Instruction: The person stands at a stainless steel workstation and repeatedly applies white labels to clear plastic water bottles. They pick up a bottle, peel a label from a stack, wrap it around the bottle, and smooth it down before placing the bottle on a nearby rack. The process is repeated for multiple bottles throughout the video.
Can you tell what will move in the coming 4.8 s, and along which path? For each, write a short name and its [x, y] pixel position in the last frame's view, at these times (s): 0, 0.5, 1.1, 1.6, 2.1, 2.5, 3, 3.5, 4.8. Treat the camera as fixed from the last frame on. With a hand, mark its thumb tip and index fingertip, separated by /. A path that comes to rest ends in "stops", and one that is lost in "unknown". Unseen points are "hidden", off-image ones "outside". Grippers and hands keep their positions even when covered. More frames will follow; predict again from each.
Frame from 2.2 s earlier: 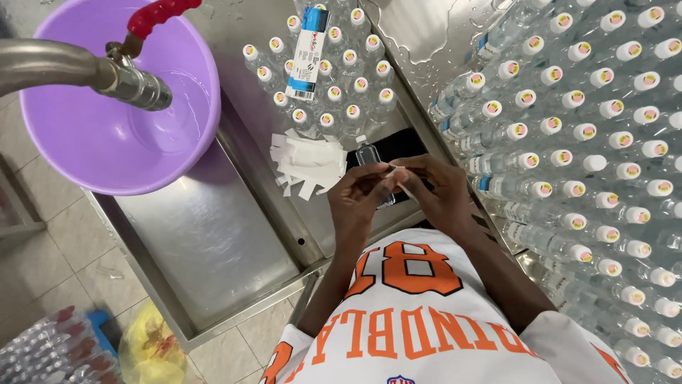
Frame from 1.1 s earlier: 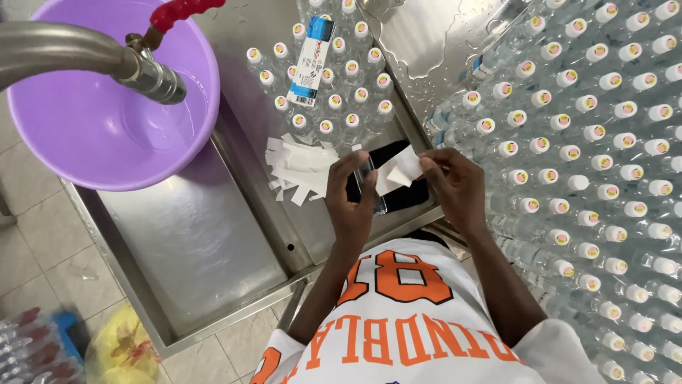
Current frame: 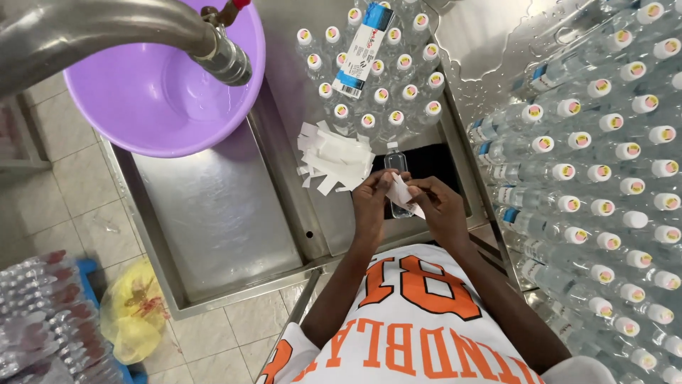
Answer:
clear plastic water bottle: [397, 176] [397, 176] [397, 176] [397, 176] [397, 176] [397, 176] [397, 176] [397, 176] [412, 202]
white and blue bottle label: [402, 193] [448, 186] [393, 207] [393, 198] [403, 204] [405, 203] [404, 203] [407, 197] [435, 224]
white label backing strip: [392, 188] [333, 152] hidden hidden hidden hidden hidden hidden hidden
left hand: [392, 173]/[399, 169] [300, 137]/[298, 135] [381, 200]/[386, 196] [390, 198]/[385, 198] [390, 204]/[385, 209] [395, 206]/[389, 208] [396, 204]/[391, 208] [397, 202]/[392, 201] [410, 178]/[401, 172]
right hand: [411, 186]/[408, 183] [484, 185]/[475, 183] [409, 242]/[404, 236] [421, 232]/[421, 208] [416, 200]/[418, 203] [420, 201]/[421, 203] [417, 200]/[418, 203] [406, 203]/[423, 197] [440, 210]/[431, 196]

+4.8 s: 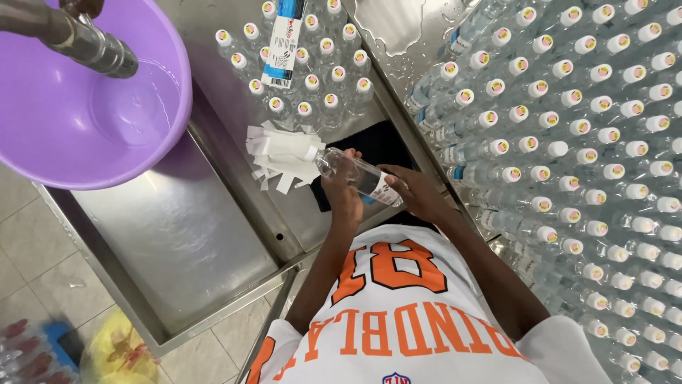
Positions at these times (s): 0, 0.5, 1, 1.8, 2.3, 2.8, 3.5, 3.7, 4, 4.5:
clear plastic water bottle: [357, 174] [389, 158] [438, 146] [409, 128] [453, 18] hidden hidden hidden hidden hidden
clear plastic water bottle: hidden hidden hidden hidden hidden hidden outside outside [374, 147] [354, 161]
white and blue bottle label: [385, 191] [395, 187] [390, 154] [357, 139] [432, 24] hidden hidden hidden hidden hidden
left hand: [350, 152]/[343, 149] [419, 166]/[389, 124] [411, 171]/[391, 135] [382, 159]/[351, 126] [331, 143]/[323, 129] [332, 132]/[326, 123] [317, 153]/[314, 142] [307, 154]/[305, 146] [274, 120]/[271, 109] [283, 91]/[279, 79]
right hand: [384, 176]/[377, 166] [382, 183]/[409, 107] [413, 168]/[459, 114] [422, 138]/[408, 99] [456, 25]/outside outside outside [378, 16]/outside [357, 154]/[378, 136] [354, 155]/[369, 144]

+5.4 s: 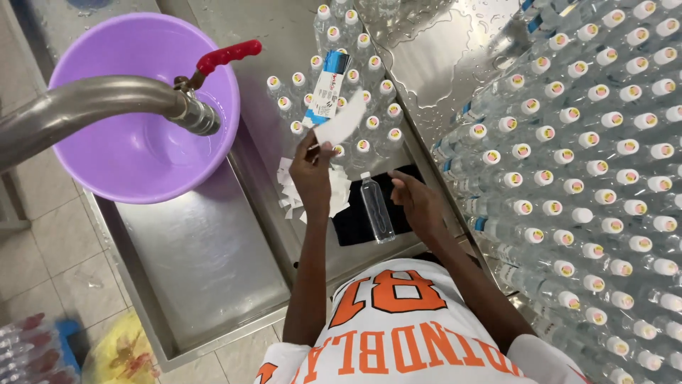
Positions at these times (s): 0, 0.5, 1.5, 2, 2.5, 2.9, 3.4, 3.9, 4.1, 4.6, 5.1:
white and blue bottle label: [342, 121] [423, 184] [442, 190] [405, 209] [408, 188] [394, 207] [419, 207] [383, 199] [384, 200] [389, 224] [386, 223]
white label backing strip: hidden hidden hidden hidden hidden [387, 201] [312, 181] [313, 200] [314, 210] [315, 231] [315, 231]
left hand: [331, 146]/[316, 133] [399, 182]/[393, 166] [408, 188]/[405, 180] [406, 185]/[396, 167] [387, 195]/[386, 178] [388, 196]/[398, 190] [290, 176]/[290, 173] [390, 219]/[385, 203] [377, 205]/[375, 201] [393, 223]/[383, 198] [389, 247]/[386, 244]
right hand: [395, 185]/[391, 171] [406, 191]/[416, 162] [464, 184]/[454, 186] [436, 195]/[441, 179] [425, 192]/[426, 187] [399, 202]/[399, 197] [450, 203]/[447, 202] [396, 196]/[389, 195] [423, 194]/[412, 191] [414, 211]/[409, 208] [398, 220]/[399, 222]

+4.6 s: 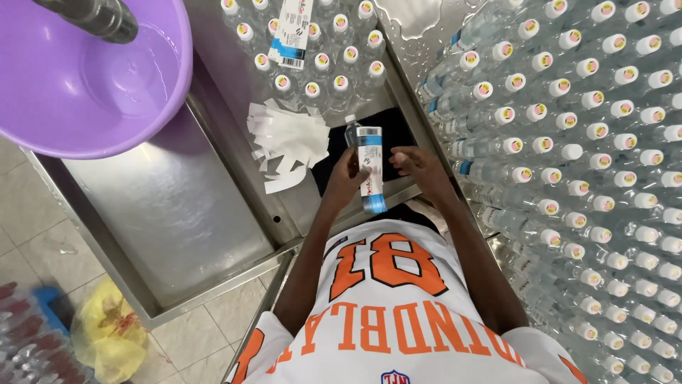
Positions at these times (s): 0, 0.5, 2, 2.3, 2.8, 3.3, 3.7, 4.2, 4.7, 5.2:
clear plastic water bottle: [354, 137] [354, 137] [354, 137] [354, 137] [362, 159] [359, 158] [367, 158] [446, 133] [421, 161] [448, 23]
white and blue bottle label: [370, 169] [368, 169] [368, 173] [372, 170] [386, 170] [390, 154] [391, 171] [392, 138] [380, 162] [407, 47]
left hand: [374, 168]/[362, 141] [370, 194]/[368, 192] [362, 179]/[359, 185] [363, 177]/[359, 181] [356, 153]/[328, 143] [355, 133]/[336, 135] [367, 132]/[344, 124] [411, 160]/[392, 126] [389, 168]/[380, 143] [357, 138]/[330, 113]
right hand: [397, 153]/[391, 150] [379, 166]/[381, 168] [377, 168]/[382, 170] [363, 170]/[397, 161] [378, 190]/[402, 158] [371, 175]/[382, 144] [399, 165]/[401, 163] [420, 133]/[464, 106] [419, 191]/[423, 136] [462, 67]/[456, 7]

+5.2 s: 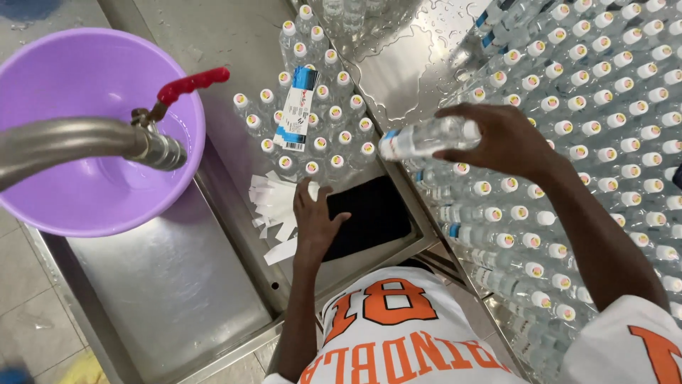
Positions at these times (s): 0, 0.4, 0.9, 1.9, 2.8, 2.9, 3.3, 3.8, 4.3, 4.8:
clear plastic water bottle: [428, 140] [436, 120] hidden hidden hidden hidden hidden hidden hidden hidden
clear plastic water bottle: hidden hidden outside [381, 218] [361, 212] [350, 219] [343, 222] [364, 228] stops
white and blue bottle label: [395, 145] [421, 125] hidden hidden hidden hidden hidden hidden hidden hidden
white and blue bottle label: hidden hidden [294, 110] [294, 110] [327, 150] [329, 157] [337, 176] [354, 182] [379, 211] [383, 200]
left hand: [354, 212]/[329, 190] [342, 220]/[324, 203] [335, 212]/[323, 201] [288, 163]/[288, 143] [301, 181]/[289, 170] [304, 188]/[294, 177] [309, 186]/[300, 178] [337, 193]/[330, 185] [361, 208]/[359, 201] [361, 210]/[356, 194]
right hand: [442, 161]/[433, 117] [447, 128]/[429, 106] [360, 9]/outside [363, 213]/[382, 202] [349, 216]/[368, 198] [342, 219]/[360, 204] [339, 228]/[351, 207] [389, 203]/[391, 188] [366, 214]/[366, 197] [410, 190]/[407, 193]

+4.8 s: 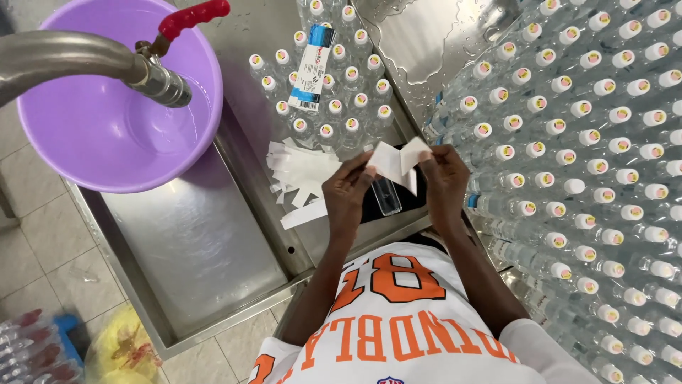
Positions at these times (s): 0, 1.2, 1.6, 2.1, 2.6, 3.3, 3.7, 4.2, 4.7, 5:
white and blue bottle label: [397, 161] [395, 155] [370, 186] [414, 169] [348, 196] [392, 196] stops
white label backing strip: hidden hidden [362, 188] [303, 171] hidden hidden hidden hidden hidden hidden
left hand: [374, 169]/[369, 153] [387, 192]/[379, 166] [359, 176]/[369, 175] [275, 170]/[278, 167] [333, 195]/[344, 192] [382, 201]/[373, 201] stops
right hand: [426, 151]/[423, 155] [381, 180]/[378, 177] [372, 183]/[370, 182] [444, 166]/[439, 163] [372, 226]/[359, 225] [400, 196]/[401, 201] [400, 198]/[404, 204] [400, 197]/[403, 202] [400, 198]/[402, 204] [384, 200]/[407, 190]

